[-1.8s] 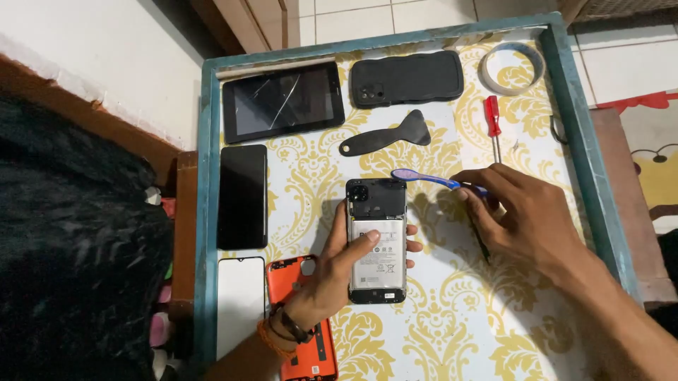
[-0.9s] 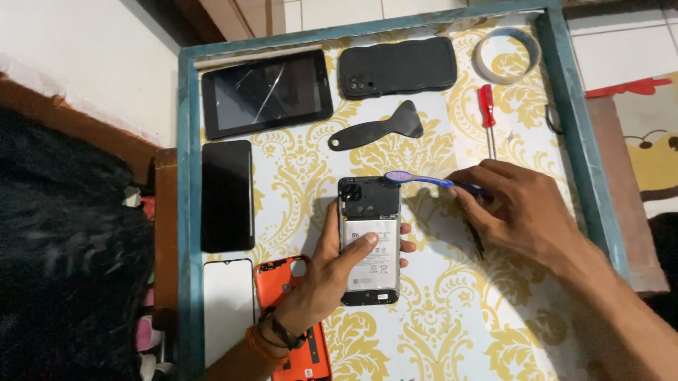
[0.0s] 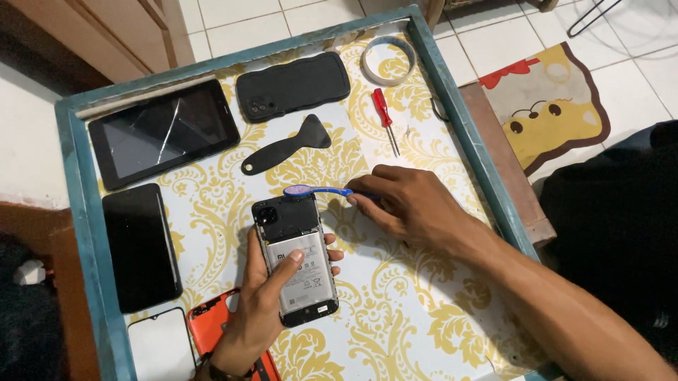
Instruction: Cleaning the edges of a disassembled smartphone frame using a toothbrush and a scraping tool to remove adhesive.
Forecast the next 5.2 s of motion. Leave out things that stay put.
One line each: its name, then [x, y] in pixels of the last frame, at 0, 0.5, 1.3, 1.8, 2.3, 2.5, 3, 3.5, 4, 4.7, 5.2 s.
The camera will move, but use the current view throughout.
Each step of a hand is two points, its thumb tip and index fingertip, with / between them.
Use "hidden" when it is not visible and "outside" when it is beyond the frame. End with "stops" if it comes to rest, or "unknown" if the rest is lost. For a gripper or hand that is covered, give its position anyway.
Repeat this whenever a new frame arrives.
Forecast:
disassembled smartphone frame: [296, 259] [298, 258] [294, 256] [294, 261] [284, 268] [284, 269] [281, 266] [288, 263] [287, 261] [283, 262] [279, 264]
blue toothbrush: [343, 192] [340, 194] [333, 195] [329, 195] [309, 201] [320, 199] [312, 210] [316, 224] [309, 236] [308, 236] [323, 231]
left hand: [300, 257]/[296, 218] [304, 256]/[297, 214] [301, 252]/[294, 213] [297, 258]/[294, 215] [283, 270]/[282, 226] [281, 272]/[283, 226] [282, 278]/[278, 228] [288, 274]/[277, 228] [284, 272]/[270, 218] [283, 271]/[278, 226] [282, 277]/[272, 225]
right hand: [356, 201]/[350, 191] [354, 201]/[349, 192] [350, 204]/[344, 193] [345, 205]/[339, 194] [328, 211]/[323, 204] [339, 208]/[335, 202] [340, 205]/[312, 197] [342, 223]/[319, 213] [337, 236]/[310, 227] [338, 237]/[311, 228] [347, 238]/[323, 227]

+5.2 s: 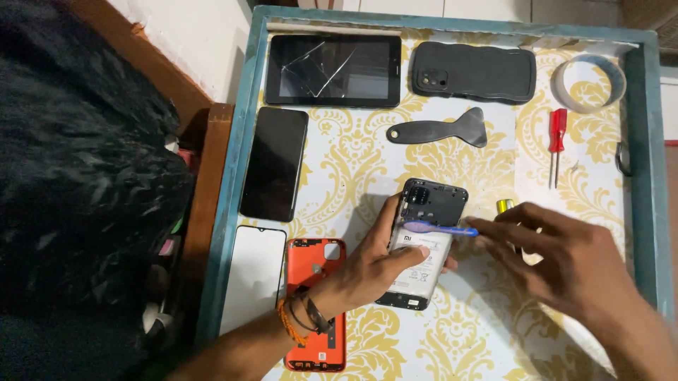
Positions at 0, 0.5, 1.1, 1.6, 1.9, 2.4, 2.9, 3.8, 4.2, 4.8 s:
blue toothbrush: [468, 232] [515, 201] [494, 217] [499, 220] [495, 221] [520, 196] [487, 202] [499, 202] [516, 203] [473, 191]
right hand: [491, 251]/[472, 228] [527, 216]/[528, 202] [522, 243]/[507, 224] [527, 233]/[513, 221] [527, 235]/[506, 221] [526, 208]/[527, 194] [523, 230]/[497, 199] [535, 226]/[514, 208] [553, 227]/[530, 208] [513, 216]/[489, 202]

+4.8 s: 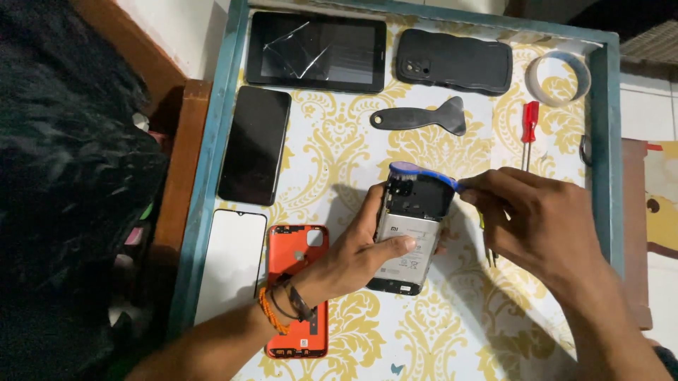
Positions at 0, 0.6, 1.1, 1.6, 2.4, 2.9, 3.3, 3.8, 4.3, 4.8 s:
disassembled smartphone frame: [410, 233] [408, 233] [408, 235] [406, 236] [394, 240] [393, 238] [409, 233] [467, 183] [482, 182] [410, 222]
blue toothbrush: [451, 183] [482, 184] [505, 194] [493, 194] [501, 191] [521, 217] [480, 188] [544, 182] [574, 163] [458, 177]
orange phone back cover: [297, 290] [297, 290] [297, 290] [297, 290] [297, 290] [297, 290] [297, 290] [300, 270] [323, 179] [327, 173]
left hand: [408, 244]/[413, 193] [407, 247]/[416, 195] [408, 249]/[420, 200] [404, 252]/[417, 198] [397, 234]/[404, 195] [383, 225]/[402, 185] [376, 232]/[383, 218] [340, 342]/[324, 261] [364, 240]/[360, 172] [402, 222]/[416, 202]
right hand: [488, 207]/[466, 193] [519, 207]/[505, 200] [531, 213]/[523, 211] [529, 219]/[508, 203] [505, 203]/[499, 187] [501, 232]/[498, 213] [451, 233]/[453, 215] [508, 185]/[521, 160] [515, 181]/[525, 171] [460, 208]/[443, 190]

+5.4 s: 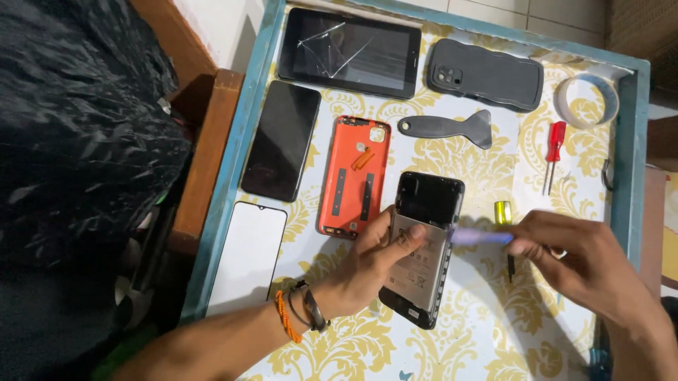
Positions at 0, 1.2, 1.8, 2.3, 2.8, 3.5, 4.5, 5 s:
disassembled smartphone frame: [422, 249] [418, 249] [419, 252] [412, 253] [400, 238] [397, 229] [412, 265] [404, 262]
blue toothbrush: [502, 238] [471, 292] [467, 293] [496, 341] [491, 351] [534, 356] [434, 338] [431, 337]
left hand: [419, 233]/[429, 231] [417, 233]/[426, 229] [418, 238]/[428, 228] [415, 243]/[440, 224] [378, 202]/[429, 217] [372, 191]/[425, 202] [390, 223]/[442, 249] [375, 219]/[433, 241]
right hand: [514, 248]/[501, 250] [497, 295]/[481, 304] [498, 303]/[477, 300] [513, 354]/[500, 329] [492, 365]/[505, 356] [532, 367]/[544, 360] [468, 371]/[443, 341] outside/[438, 337]

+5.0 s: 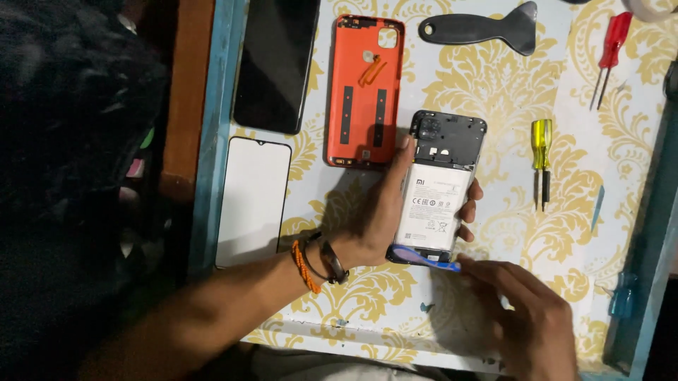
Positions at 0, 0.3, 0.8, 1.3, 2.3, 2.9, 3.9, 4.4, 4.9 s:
disassembled smartphone frame: [436, 188] [439, 189] [443, 192] [431, 207] [436, 215] [452, 221] [470, 226] [468, 227] [475, 231]
blue toothbrush: [453, 267] [469, 273] [480, 275] [493, 234] [486, 245] [548, 215] [519, 258] [516, 259] [520, 273]
left hand: [404, 137]/[475, 164] [418, 141]/[473, 173] [424, 150]/[477, 166] [431, 146]/[482, 180] [452, 150]/[475, 187] [464, 169]/[481, 183] [516, 256]/[493, 146] [516, 258]/[479, 147] [522, 270]/[487, 148]
right hand: [502, 330]/[462, 267] [490, 307]/[477, 276] [487, 294]/[487, 273] [498, 254]/[505, 234] [516, 273]/[495, 248] [566, 242]/[566, 217] [527, 290]/[523, 256] [531, 300]/[519, 257] [533, 307]/[522, 270]

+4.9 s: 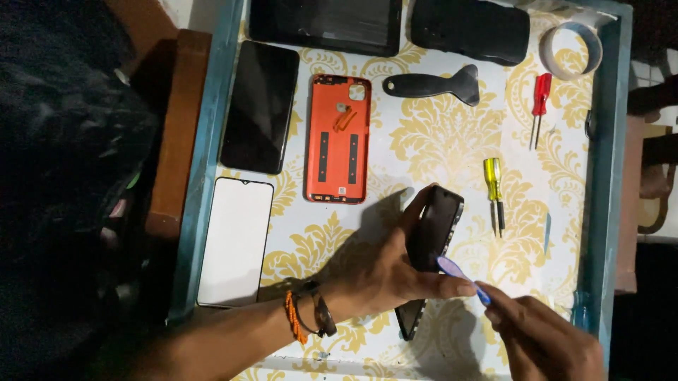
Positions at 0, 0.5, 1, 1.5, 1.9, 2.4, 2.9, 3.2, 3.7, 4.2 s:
disassembled smartphone frame: [429, 261] [427, 263] [419, 257] [412, 260] [410, 262] [408, 256] [404, 244] [393, 240] [379, 235] [389, 227]
blue toothbrush: [480, 294] [484, 265] [458, 304] [451, 330] [447, 367] [473, 371] [486, 332] [445, 335] [429, 347] [421, 333]
left hand: [462, 292]/[434, 188] [431, 235]/[430, 187] [425, 228]/[423, 190] [416, 229]/[418, 207] [414, 230]/[421, 213] [412, 225]/[413, 205] [396, 206]/[434, 203] [376, 194]/[425, 210] [370, 208]/[407, 169] [339, 193]/[413, 171]
right hand: [495, 325]/[481, 292] [497, 305]/[488, 259] [468, 330]/[459, 298] [460, 348]/[451, 321] outside/[441, 368] outside/[457, 363] [483, 355]/[474, 336] [453, 353]/[450, 334] [435, 361]/[422, 336] [430, 349]/[425, 332]

